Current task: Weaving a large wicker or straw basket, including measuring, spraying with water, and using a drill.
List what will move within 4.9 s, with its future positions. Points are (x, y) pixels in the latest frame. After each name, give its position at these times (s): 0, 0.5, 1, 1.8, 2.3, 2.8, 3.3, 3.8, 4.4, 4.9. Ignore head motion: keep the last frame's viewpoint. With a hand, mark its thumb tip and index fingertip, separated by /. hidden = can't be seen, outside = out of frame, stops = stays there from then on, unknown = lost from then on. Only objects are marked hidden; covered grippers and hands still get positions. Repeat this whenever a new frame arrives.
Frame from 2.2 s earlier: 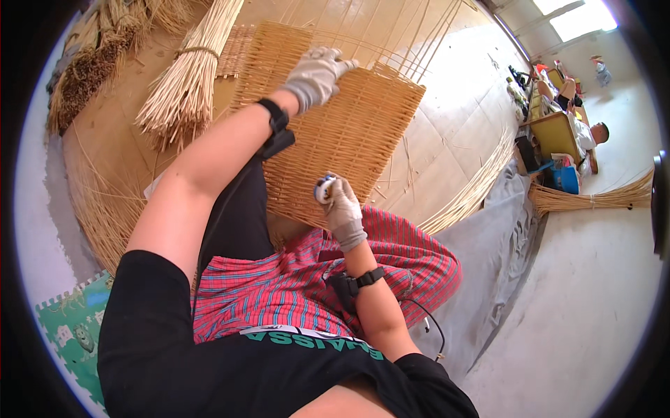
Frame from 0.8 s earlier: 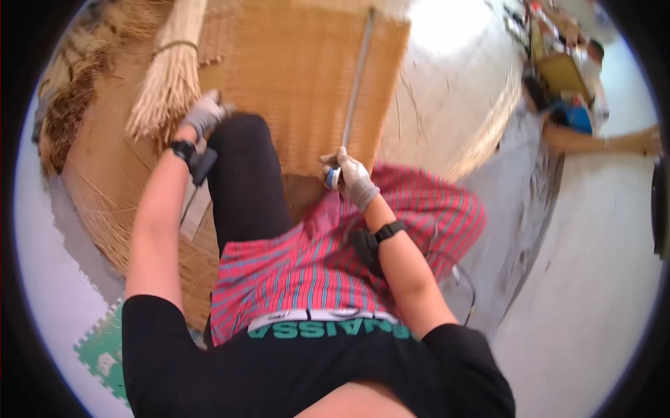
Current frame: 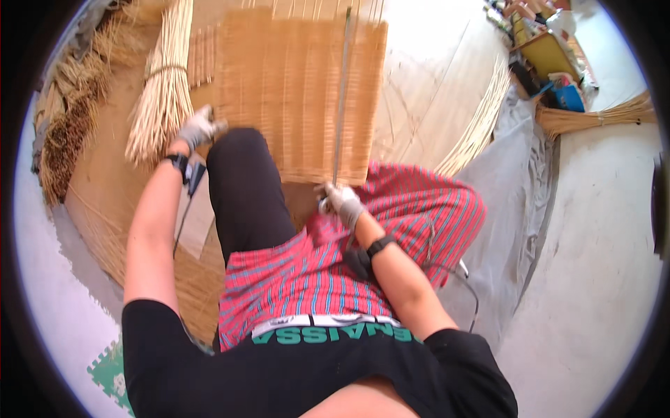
woven wicker basket: (300, 96) (299, 113) (293, 147) (320, 128) (308, 134) (306, 140) (277, 144) (302, 133) (310, 133) (306, 126)
small tape measure: (326, 204) (376, 170) hidden hidden hidden (385, 280) stops
left hand: (227, 122)/(214, 110) (210, 183)/(212, 165) (253, 84)/(258, 59) (239, 119)/(231, 90) (261, 108)/(264, 98) (274, 104)/(280, 72) (333, 119)/(368, 93) (324, 97)/(364, 83) (322, 93)/(346, 56) (394, 128)/(411, 93)
right hand: (324, 182)/(317, 190) (394, 126)/(374, 125) (336, 205)/(334, 191) (248, 32)/outside (370, 141)/(370, 118) (311, 46)/outside (409, 69)/(412, 43) (456, 169)/(462, 152) (416, 85)/(415, 58) (435, 93)/(437, 77)

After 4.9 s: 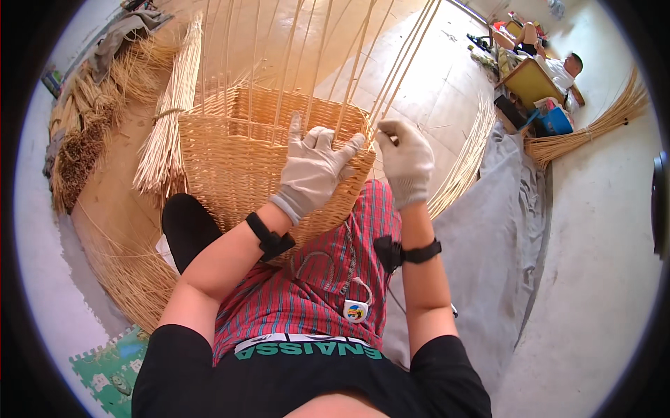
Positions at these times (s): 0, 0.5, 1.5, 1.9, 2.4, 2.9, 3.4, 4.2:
woven wicker basket: (274, 167) (269, 161) (258, 163) (249, 169) (286, 158) (286, 160) (289, 154) (281, 144)
small tape measure: (355, 311) (355, 311) (355, 311) (355, 311) (355, 311) (355, 311) (355, 311) (339, 264)
left hand: (350, 167)/(362, 135) (355, 172)/(360, 148) (276, 125)/(261, 109) (274, 149)/(261, 134) (220, 105)/(214, 90) (300, 105)/(293, 70) (307, 112)/(304, 71) (327, 246)/(325, 248)
right hand: (383, 132)/(385, 117) (369, 114)/(365, 79) (331, 166)/(332, 158) (325, 140)/(317, 149) (346, 163)/(353, 148) (330, 119)/(359, 78) (340, 105)/(352, 72) (332, 259)/(339, 249)

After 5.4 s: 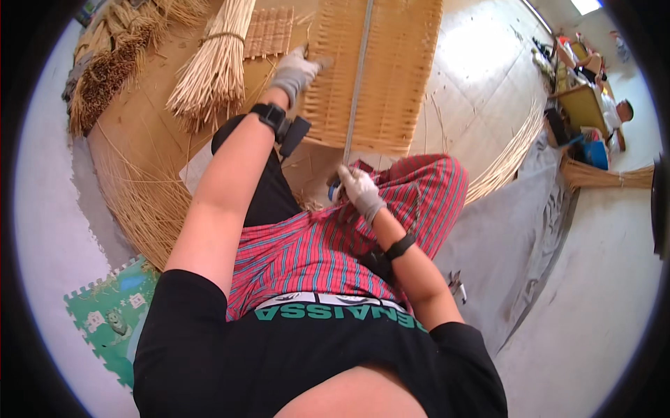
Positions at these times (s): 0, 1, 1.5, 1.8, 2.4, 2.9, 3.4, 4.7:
woven wicker basket: (368, 71) (369, 56) (365, 71) (364, 71) (370, 102) (370, 99) (374, 80) (368, 113)
small tape measure: (335, 189) (354, 197) (357, 193) (360, 197) (375, 269) hidden hidden hidden
left hand: (333, 65)/(304, 51) (332, 60)/(301, 44) (333, 55)/(298, 42) (329, 64)/(296, 49) (313, 134)/(287, 99) (386, 32)/(391, 1) (377, 39)/(383, 22) (377, 122)/(388, 92)
right hand: (340, 170)/(334, 179) (358, 169)/(347, 180) (359, 170)/(353, 180) (369, 172)/(359, 172) (384, 270)/(380, 257) (384, 33)/(409, 7) (387, 42)/(406, 35) (453, 278)/(457, 279)

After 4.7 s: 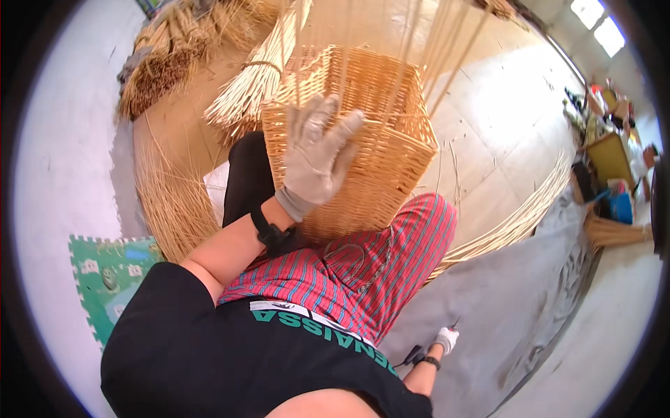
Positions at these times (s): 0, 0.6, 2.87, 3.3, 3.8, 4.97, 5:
woven wicker basket: (354, 141) (324, 140) (318, 126) (325, 130) (340, 122) (364, 140) (366, 140)
pruning shears with red and white handles: (452, 328) (417, 261) (347, 93) (454, 101) (474, 266) (461, 316) (461, 316)
left hand: (350, 146)/(355, 116) (273, 159)/(264, 150) (330, 125)/(336, 112) (315, 124)/(317, 105) (327, 160)/(327, 145) (306, 162)/(297, 131) (309, 160)/(300, 128)
right hand: (447, 331)/(451, 333) (410, 261)/(429, 239) (418, 80)/(397, 55) (481, 138)/(499, 107) (459, 271)/(469, 277) (423, 290)/(435, 286) (426, 294)/(438, 292)

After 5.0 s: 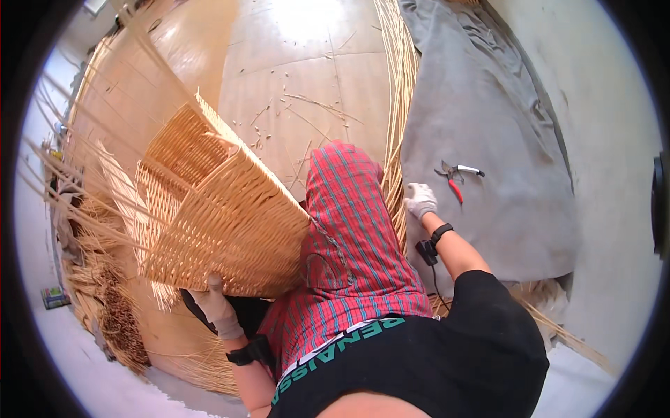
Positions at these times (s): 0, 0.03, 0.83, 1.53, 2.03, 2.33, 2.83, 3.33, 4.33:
woven wicker basket: (220, 209) (220, 208) (222, 157) (218, 106) (220, 121) (210, 119) (321, 105) (332, 125) (324, 125)
pruning shears with red and white handles: (454, 176) (454, 176) (438, 261) (436, 256) stops
large gray cloth: (487, 146) (487, 146) (487, 146) (476, 116) (452, 101) (435, 94) (515, 171) stops
blue spray bottle with orange pump: hidden hidden hidden hidden hidden hidden hidden (425, 382) (454, 346)
left hand: (214, 276)/(191, 263) (212, 274)/(189, 260) (147, 179)/(131, 185) (137, 170)/(125, 174) (136, 175)/(124, 179) (139, 169)/(129, 174) (322, 80)/(317, 56) (256, 178)/(251, 183) (261, 177)/(247, 170)
right hand: (406, 200)/(411, 185) (413, 199)/(417, 185) (431, 286)/(436, 275) (413, 135)/(419, 126) (408, 144)/(404, 135) (367, 175)/(362, 172) (398, 220)/(402, 217) (441, 304)/(435, 305) (459, 352)/(455, 350)

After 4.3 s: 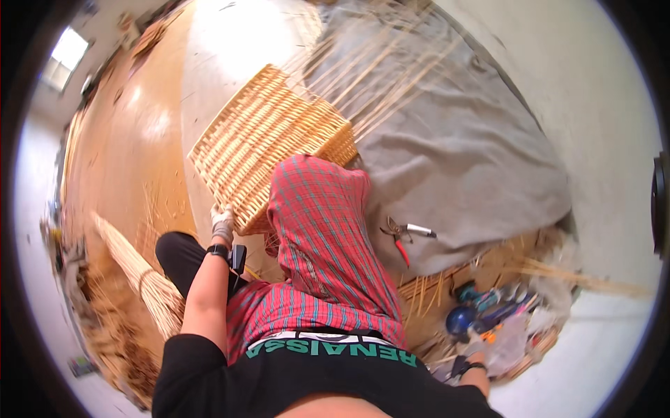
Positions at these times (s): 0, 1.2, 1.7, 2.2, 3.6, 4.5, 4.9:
blue spray bottle with orange pump: (464, 323) (376, 164) (360, 79) (329, 128) (356, 168) (374, 150) (374, 174)
left hand: (229, 204)/(218, 202) (226, 227)/(213, 227) (235, 245)/(220, 242) (241, 245)/(228, 240) (242, 187)/(239, 170) (452, 133)/(433, 142) (400, 151)/(392, 144)
right hand: (472, 328)/(468, 328) (425, 116)/(412, 139) (425, 40)/(406, 53) (376, 76)/(371, 98) (392, 158)/(379, 173) (399, 189)/(386, 190) (393, 173)/(376, 189)

